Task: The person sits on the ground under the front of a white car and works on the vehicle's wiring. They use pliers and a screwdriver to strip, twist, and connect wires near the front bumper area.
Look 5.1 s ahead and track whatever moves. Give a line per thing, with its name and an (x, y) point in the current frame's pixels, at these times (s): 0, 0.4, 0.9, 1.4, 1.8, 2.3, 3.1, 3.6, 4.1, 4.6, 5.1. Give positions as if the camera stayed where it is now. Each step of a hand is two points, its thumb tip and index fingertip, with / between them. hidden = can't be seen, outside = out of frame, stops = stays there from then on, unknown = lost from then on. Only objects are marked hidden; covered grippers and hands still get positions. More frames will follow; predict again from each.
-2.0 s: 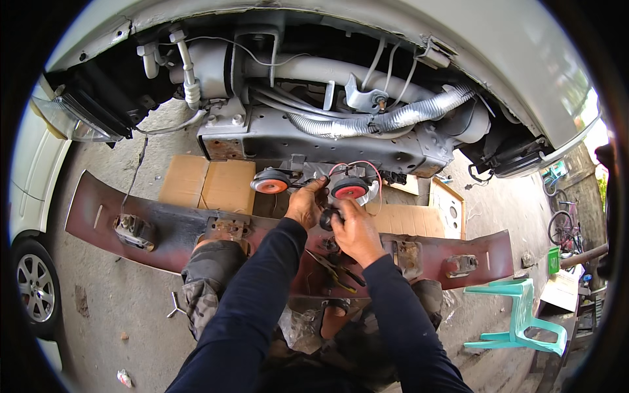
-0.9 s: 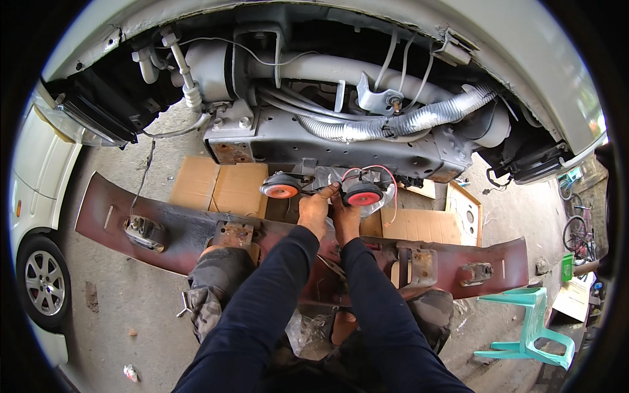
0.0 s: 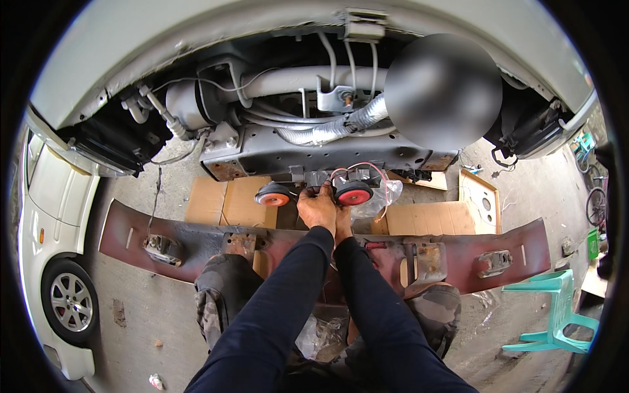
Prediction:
black electrical tape roll: hidden hidden hidden (336, 211) (336, 196) (333, 185) (329, 176) (329, 177) (326, 182) (324, 186) hidden
left hand: (328, 183)/(317, 189) (322, 180)/(309, 173) (323, 181)/(322, 180) (329, 187)/(327, 187) (330, 188)/(333, 189) (331, 191)/(334, 189) (332, 190)/(330, 198) (332, 189)/(329, 196) (330, 191)/(313, 187) (329, 193)/(314, 186) (329, 189)/(328, 185)
right hand: (327, 197)/(326, 188) (321, 193)/(317, 182) (318, 198)/(321, 187) (334, 206)/(333, 208) (340, 189)/(335, 200) (339, 185)/(333, 190) (336, 197)/(340, 180) (337, 209)/(337, 182) (332, 205)/(333, 186) (334, 206)/(335, 186) (354, 230)/(361, 218)

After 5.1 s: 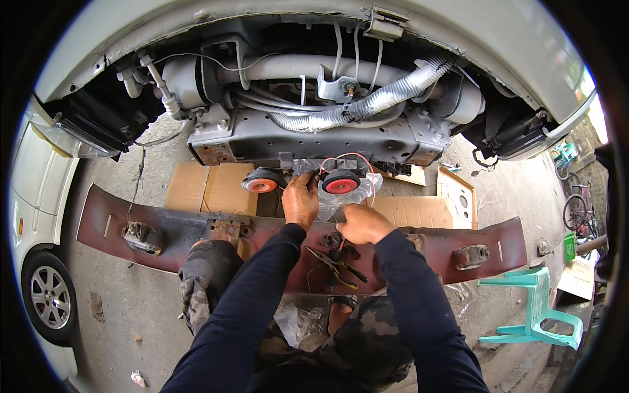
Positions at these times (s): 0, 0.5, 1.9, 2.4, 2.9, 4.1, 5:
black electrical tape roll: hidden hidden (313, 203) (298, 172) (310, 175) (307, 177) (310, 184)
left hand: (315, 177)/(313, 174) (315, 175)/(312, 173) (307, 182)/(313, 173) (315, 178)/(298, 170) (313, 181)/(312, 173) (315, 191)/(303, 164) (311, 180)/(309, 179)
right hand: (339, 219)/(345, 207) (324, 210)/(324, 191) (320, 205)/(323, 191) (336, 193)/(334, 187) (322, 193)/(324, 182) (321, 194)/(322, 176) (318, 197)/(317, 187)

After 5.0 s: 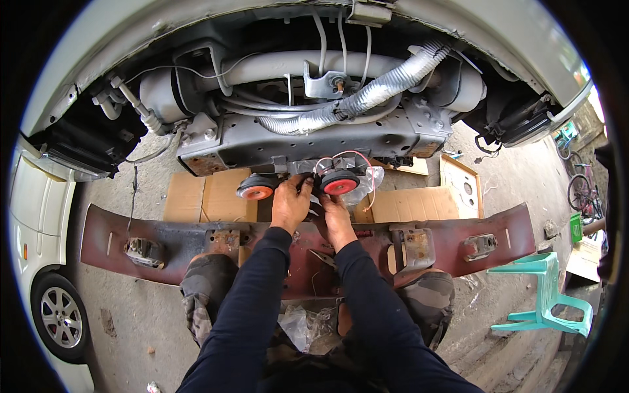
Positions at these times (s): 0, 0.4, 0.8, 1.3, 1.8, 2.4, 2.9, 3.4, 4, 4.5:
black electrical tape roll: (307, 185) (311, 192) (315, 198) (312, 197) (320, 204) (310, 247) (303, 273) stops
left hand: (309, 179)/(307, 177) (312, 179)/(309, 176) (311, 179)/(308, 176) (308, 177)/(310, 177) (308, 178)/(308, 176) (314, 190)/(307, 159) (295, 208)/(291, 178) (174, 353)/(152, 321) (170, 362)/(149, 339) (245, 347)/(241, 324)
right hand: (318, 195)/(316, 184) (321, 189)/(318, 183) (323, 186)/(315, 183) (320, 184)/(313, 181) (324, 195)/(315, 192) (307, 252)/(315, 241) (327, 231)/(332, 229) (355, 182)/(353, 185) (359, 181)/(360, 180) (365, 195)/(366, 192)

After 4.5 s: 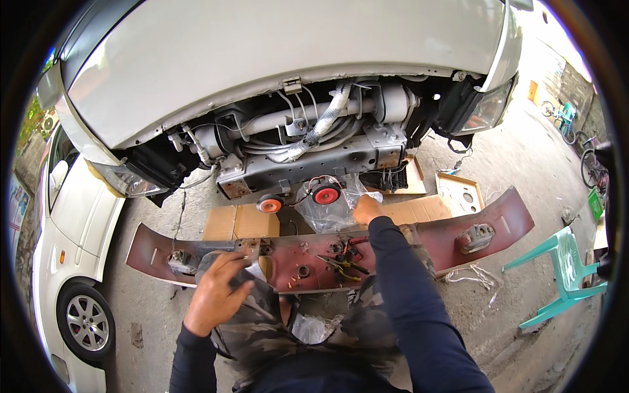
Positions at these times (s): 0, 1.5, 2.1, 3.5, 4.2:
thin black wire: (343, 193) (327, 186) (328, 185) (326, 179) (315, 187)
left hand: (247, 285)/(247, 264) (301, 177)/(303, 178) (307, 178)/(310, 178) (311, 177)/(314, 179) (248, 186)/(251, 178)
right hand: (355, 210)/(358, 208) (359, 210)/(355, 207) (350, 182)/(343, 186) (339, 171)/(337, 175) (368, 153)/(372, 144)

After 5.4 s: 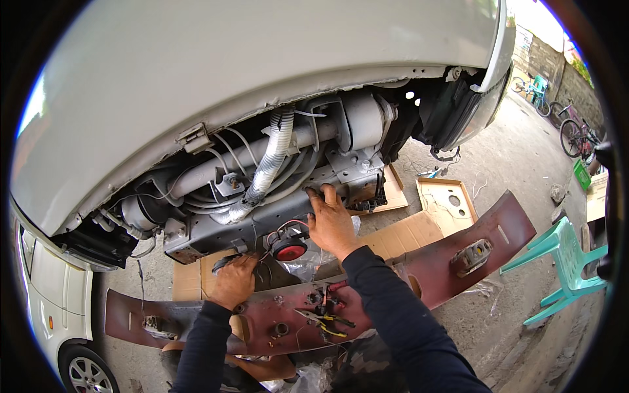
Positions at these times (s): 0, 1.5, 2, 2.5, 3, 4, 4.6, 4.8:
thin black wire: (258, 246) (329, 193) (311, 210) (301, 197) (297, 197) (312, 191) (311, 193) (307, 193)
left hand: (253, 271)/(254, 259) (257, 284)/(253, 280) (265, 284)/(260, 282) (263, 280)/(259, 277) (290, 232)/(285, 202) (294, 190)/(291, 182) stops
right hand: (310, 217)/(311, 190) (323, 201)/(322, 204) (307, 221)/(306, 224) (304, 194)/(299, 196) (302, 191)/(296, 193) (311, 196)/(304, 194) (310, 199)/(305, 198) (309, 201)/(304, 198)

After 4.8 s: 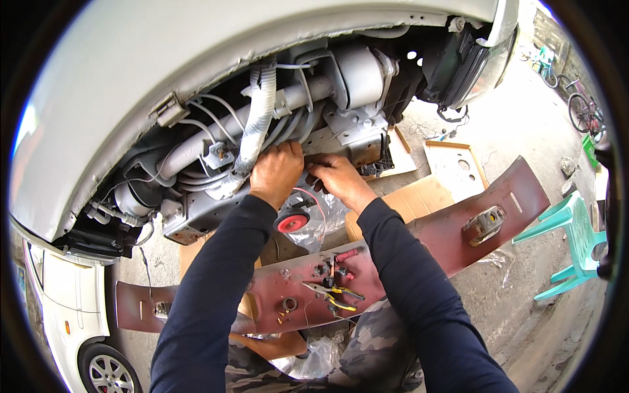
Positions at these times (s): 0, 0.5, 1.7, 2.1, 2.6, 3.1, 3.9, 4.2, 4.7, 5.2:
thin black wire: (307, 159) (302, 151) (299, 151) (304, 153) (303, 156) (289, 159) (275, 166) (292, 165) (284, 178) (266, 202)
left hand: (290, 157)/(289, 153) (292, 175)/(287, 152) (291, 169)/(283, 158) (294, 169)/(284, 164) (291, 168)/(285, 157) (279, 172)/(279, 164) (262, 195)/(262, 178) (274, 181)/(269, 176) (272, 221)/(266, 221) (259, 188)/(262, 191)
right hand: (309, 167)/(303, 165) (309, 164)/(301, 153) (303, 145)/(298, 147) (303, 147)/(299, 153) (297, 158)/(288, 157) (295, 161)/(288, 158) (283, 158)/(276, 169) (307, 143)/(298, 160) (302, 165)/(299, 171) (270, 227)/(279, 218)

